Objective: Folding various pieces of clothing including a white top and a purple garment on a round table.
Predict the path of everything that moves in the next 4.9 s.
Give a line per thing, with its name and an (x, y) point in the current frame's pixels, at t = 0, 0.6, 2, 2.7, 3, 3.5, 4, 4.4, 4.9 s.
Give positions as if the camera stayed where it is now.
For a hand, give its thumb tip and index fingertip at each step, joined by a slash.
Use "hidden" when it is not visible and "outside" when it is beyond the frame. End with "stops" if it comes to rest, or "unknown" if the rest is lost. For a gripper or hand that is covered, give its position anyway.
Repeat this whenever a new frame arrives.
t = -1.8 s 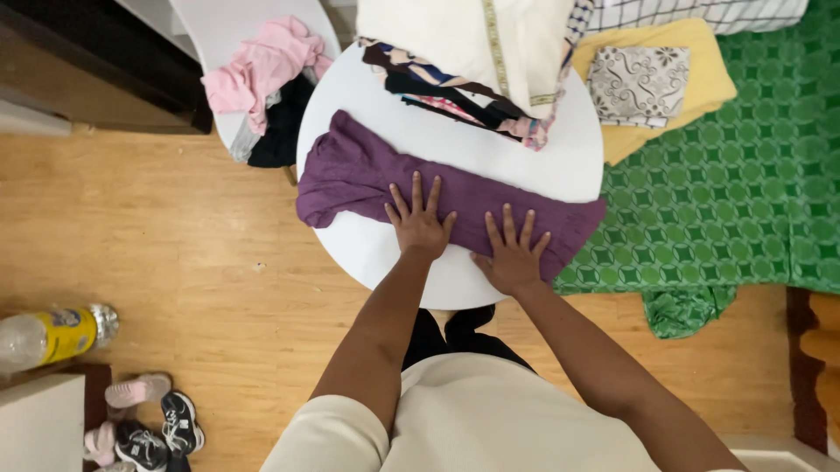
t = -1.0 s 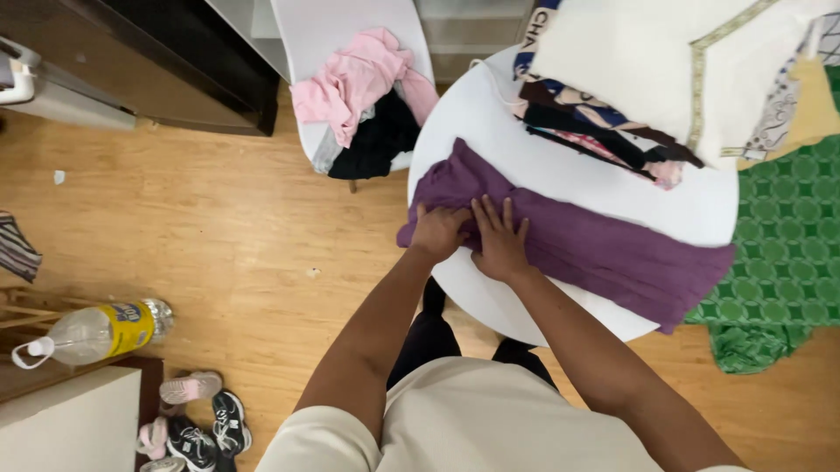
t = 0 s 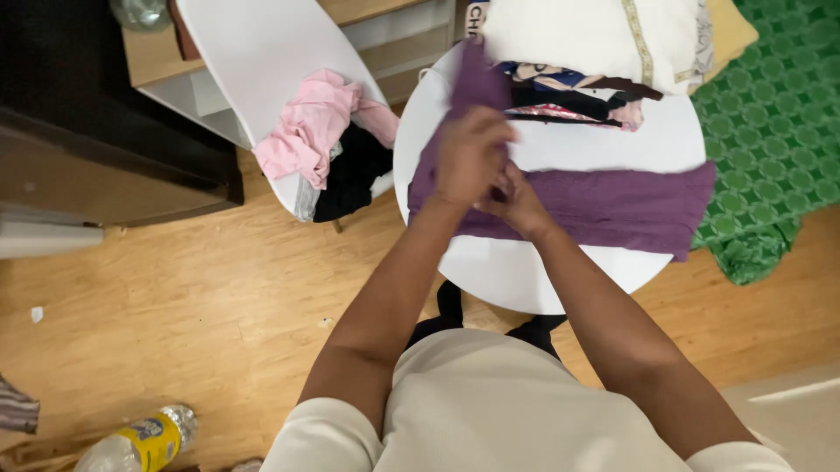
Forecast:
purple garment: (558, 203) (569, 185) (574, 193) (577, 197) (575, 201) (579, 200) (570, 200) (565, 200) (563, 195)
left hand: (495, 156)/(508, 142) (527, 214)/(519, 186) (494, 180)/(503, 156) (473, 169)/(464, 167) (473, 172)/(460, 169) (467, 170)/(458, 168) (478, 175)/(462, 168) (488, 177)/(487, 152) (532, 244)/(536, 195)
right hand: (478, 208)/(488, 163) (584, 172)/(569, 163) (628, 188)/(606, 194) (668, 203)/(671, 195) (670, 225)/(670, 211) (677, 219)/(717, 198) (666, 220)/(684, 209) (639, 219)/(692, 206) (547, 226)/(581, 192)

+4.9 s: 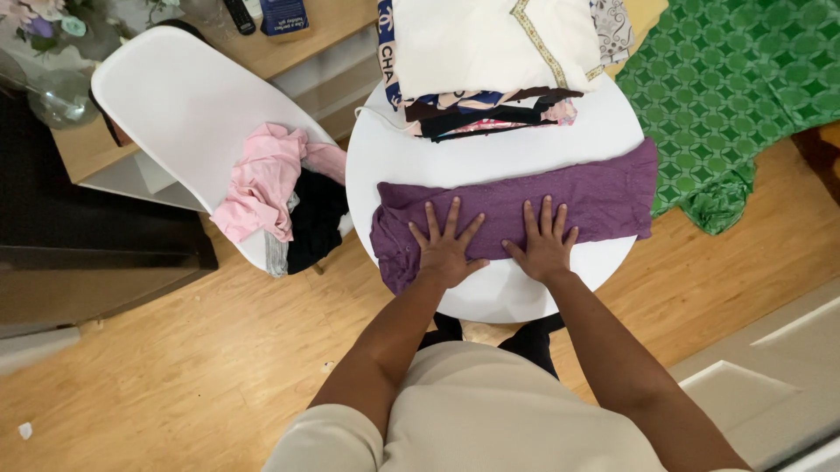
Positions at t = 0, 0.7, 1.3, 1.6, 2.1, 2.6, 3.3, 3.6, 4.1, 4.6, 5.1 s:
purple garment: (512, 212) (512, 212) (512, 212) (503, 214) (503, 214) (505, 212) (500, 226) (539, 221) (551, 224) (534, 217) (532, 214)
left hand: (490, 268)/(484, 219) (420, 249)/(421, 208) (476, 265)/(470, 238) (453, 251)/(458, 251) (399, 209)/(411, 205) (364, 224)/(381, 210) (363, 225)/(374, 202) (472, 219)/(484, 205) (492, 228)/(489, 214) (496, 239)/(490, 200) (496, 239)/(489, 200)
right hand: (503, 244)/(529, 204) (474, 263)/(489, 211) (478, 271)/(488, 212) (479, 271)/(485, 214) (480, 271)/(485, 215) (460, 265)/(477, 205) (411, 278)/(409, 224) (513, 196)/(469, 196) (531, 231)/(547, 229) (525, 220)/(517, 215) (597, 200)/(589, 194)

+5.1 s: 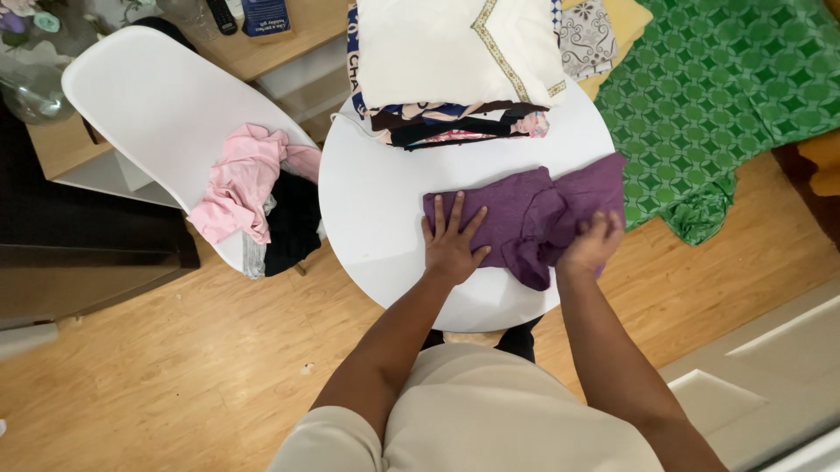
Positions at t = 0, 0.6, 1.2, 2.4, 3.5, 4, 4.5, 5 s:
purple garment: (528, 223) (526, 222) (525, 225) (506, 232) (551, 229) (551, 229) (557, 231) (592, 175)
left hand: (491, 248)/(486, 208) (483, 256)/(455, 207) (445, 220)/(437, 218) (475, 239)/(467, 220) (552, 229)/(543, 195) (528, 224)/(483, 200) (540, 224)/(525, 212) (599, 186)/(595, 149)
right hand: (593, 213)/(585, 206) (477, 263)/(482, 227) (482, 269)/(512, 221) (534, 239)/(533, 233) (549, 257)/(560, 208) (562, 278)/(576, 219) (582, 245)/(581, 220) (628, 171)/(575, 165)

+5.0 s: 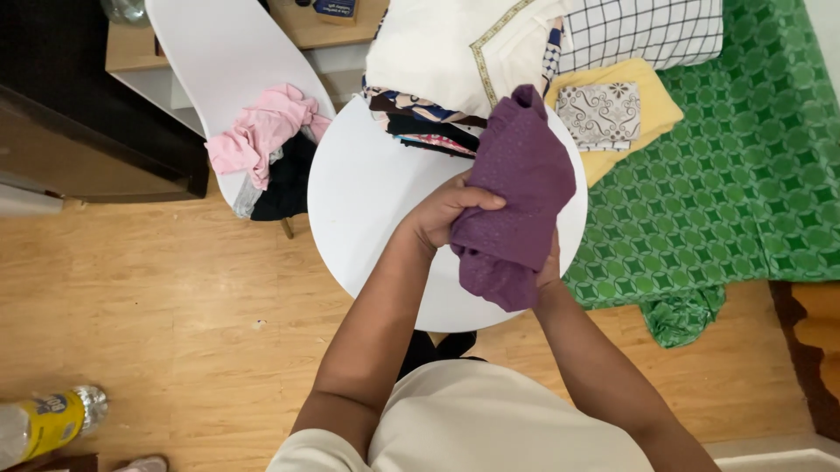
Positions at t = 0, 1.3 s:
purple garment: (514, 199) (442, 58)
left hand: (498, 201)/(517, 175) (376, 46)/outside
right hand: (548, 208)/(512, 190) (519, 60)/(557, 3)

